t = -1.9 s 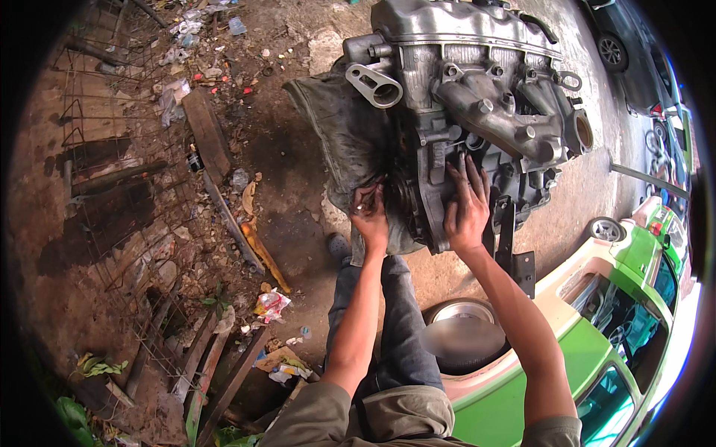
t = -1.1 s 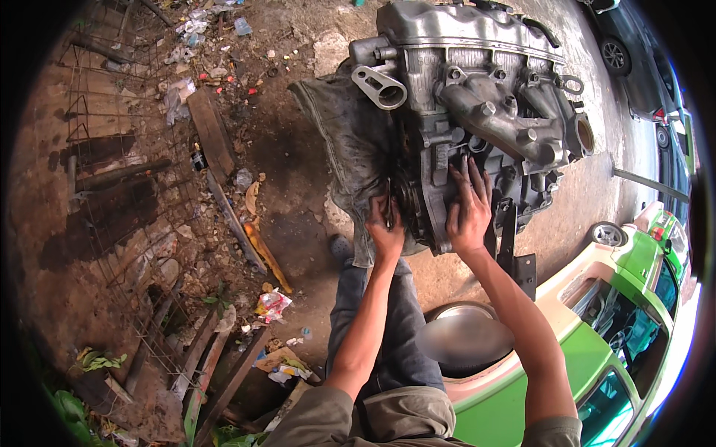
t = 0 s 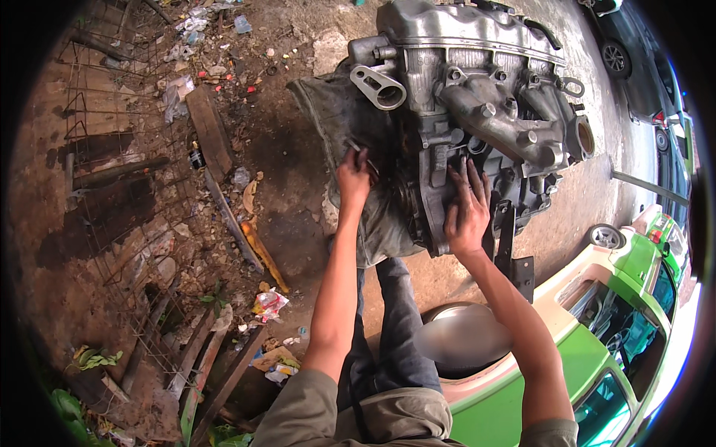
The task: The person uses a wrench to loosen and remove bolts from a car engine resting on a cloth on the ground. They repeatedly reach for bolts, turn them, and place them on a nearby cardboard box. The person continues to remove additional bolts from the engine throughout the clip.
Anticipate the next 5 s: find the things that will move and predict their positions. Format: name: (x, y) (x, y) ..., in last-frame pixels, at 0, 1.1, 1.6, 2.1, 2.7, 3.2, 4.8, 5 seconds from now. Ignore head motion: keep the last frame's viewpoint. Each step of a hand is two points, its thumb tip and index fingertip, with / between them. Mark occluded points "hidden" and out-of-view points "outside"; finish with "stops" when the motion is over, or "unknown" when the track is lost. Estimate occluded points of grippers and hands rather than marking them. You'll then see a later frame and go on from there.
silver combination wrench: (361, 158) (374, 202) (381, 205) (386, 206) (362, 159) (369, 202) (353, 192) (369, 199)
left hand: (369, 152)/(368, 155) (381, 198)/(382, 187) (386, 201)/(385, 187) (390, 204)/(386, 186) (368, 148)/(365, 158) (373, 191)/(377, 186) (365, 186)/(363, 181) (379, 190)/(378, 186)

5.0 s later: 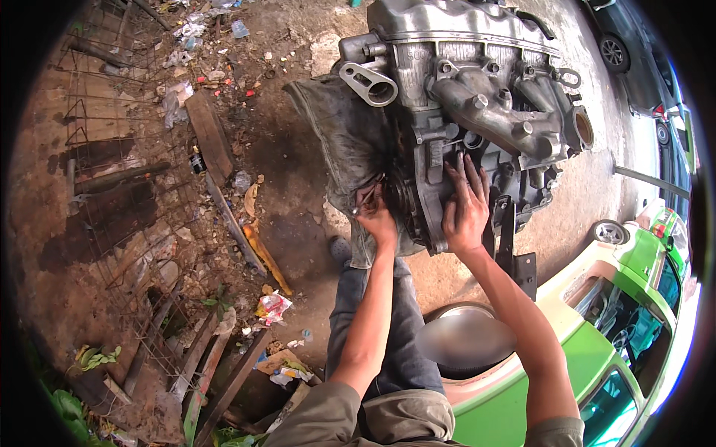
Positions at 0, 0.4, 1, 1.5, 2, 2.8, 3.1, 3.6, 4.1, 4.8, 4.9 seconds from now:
silver combination wrench: (368, 196) (386, 199) (371, 177) (349, 165) (376, 200) (386, 203) (371, 151) (349, 159) (356, 189) (384, 203) (385, 204)
left hand: (378, 186)/(377, 182) (390, 195)/(386, 184) (378, 177)/(379, 168) (360, 159)/(362, 160) (383, 193)/(381, 188) (389, 201)/(386, 184) (377, 164)/(376, 161) (363, 167)/(362, 162) (365, 177)/(364, 171) (387, 195)/(382, 183) (390, 196)/(383, 182)

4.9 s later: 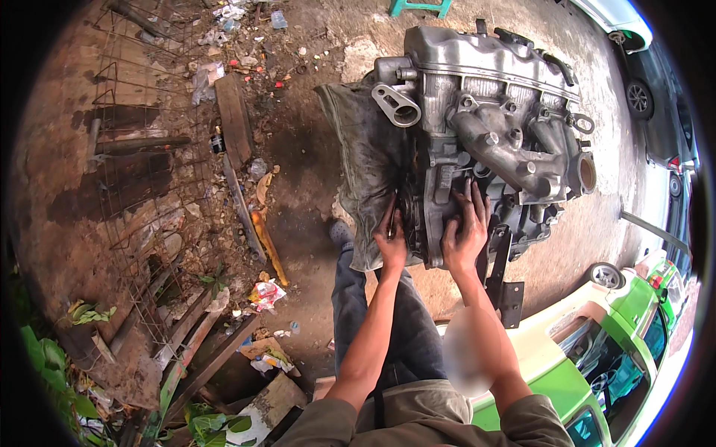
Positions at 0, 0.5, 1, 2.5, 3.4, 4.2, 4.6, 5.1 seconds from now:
silver combination wrench: (392, 218) (387, 170) (375, 174) (380, 200) (390, 208) (387, 192) (370, 191) (386, 233)
small dark bolt: hidden hidden hidden hidden hidden hidden (382, 187) (408, 236)
left hand: (398, 211)/(393, 197) (391, 185)/(391, 178) (379, 175)/(379, 178) (379, 221)/(385, 200) (389, 216)/(393, 195) (393, 191)/(389, 184) (383, 190)/(380, 189) (402, 245)/(397, 229)
right hand: (457, 222)/(458, 190) (458, 223)/(458, 191) (459, 221)/(458, 191) (461, 221)/(465, 183) (460, 221)/(466, 182) (460, 222)/(468, 182) (459, 218)/(462, 186) (423, 246)/(424, 226)

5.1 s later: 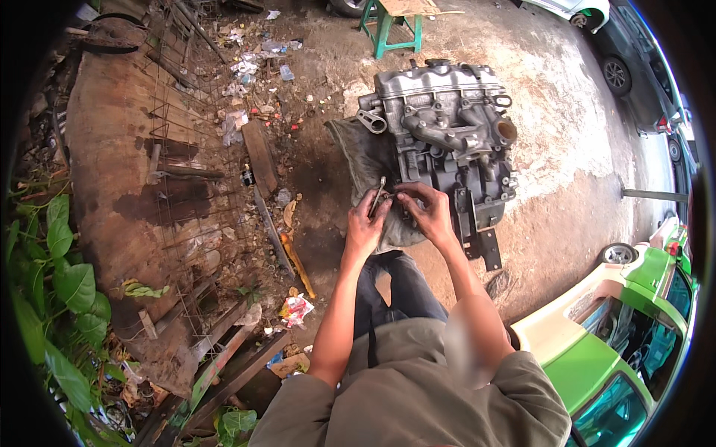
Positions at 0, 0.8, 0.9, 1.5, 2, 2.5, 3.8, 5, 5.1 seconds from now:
silver combination wrench: (377, 197) (433, 231) (462, 233) (550, 210) (581, 130) (565, 76) outside outside outside
small dark bolt: (390, 196) (448, 235) (475, 237) (559, 215) (586, 137) (571, 76) outside outside outside
left hand: (388, 202)/(384, 195) (446, 240)/(444, 233) (474, 242)/(471, 235) (556, 209)/(550, 215) (584, 130)/(583, 141) (572, 84)/(567, 77) outside outside outside
right hand: (400, 198)/(399, 187) (453, 243)/(456, 231) (479, 244)/(481, 232) (563, 219)/(565, 211) (588, 143)/(588, 126) (577, 79)/(572, 68) outside outside (430, 0)/outside

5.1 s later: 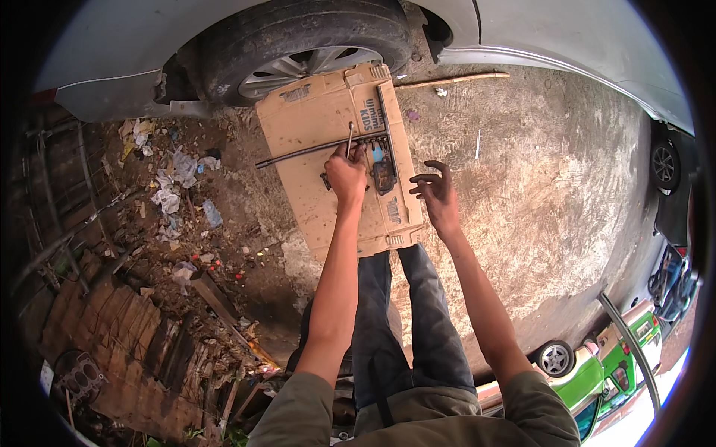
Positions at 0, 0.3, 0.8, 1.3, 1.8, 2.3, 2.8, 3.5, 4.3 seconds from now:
silver combination wrench: (349, 144) (341, 146) (334, 239) (357, 357) (400, 420) (429, 429) outside outside (303, 432)
left hand: (361, 147)/(356, 147) (355, 148)/(352, 149) (339, 225)/(355, 220) (360, 359)/(363, 352) (395, 423)/(391, 419) (424, 435)/(424, 431) outside outside (302, 433)/(297, 428)
right hand: (420, 182)/(428, 163) (421, 181)/(427, 163) (415, 215)/(406, 203) (461, 335)/(453, 324) (457, 405)/(451, 399) (447, 425)/(445, 420) outside/(411, 445) outside (311, 425)/(297, 426)

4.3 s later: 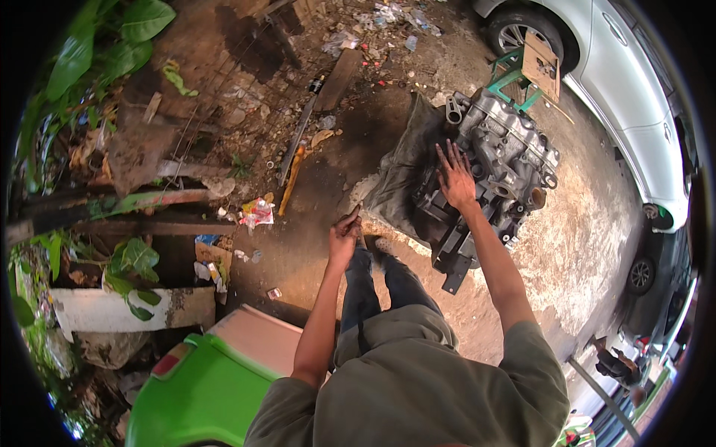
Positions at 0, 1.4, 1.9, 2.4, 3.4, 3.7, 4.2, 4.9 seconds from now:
silver combination wrench: (358, 223) (411, 198) (412, 199) (413, 200) (412, 198) (414, 193) hidden hidden
left hand: (358, 223)/(358, 208) (409, 201)/(415, 191) (411, 202)/(416, 191) (413, 198)/(413, 199) (409, 200)/(414, 195) (411, 197)/(414, 196) (415, 196)/(419, 199) (417, 185)/(418, 195)
right hand: (441, 171)/(439, 145) (443, 181)/(436, 161) (443, 182)/(436, 162) (442, 183)/(436, 164) (441, 186)/(437, 169) unknown

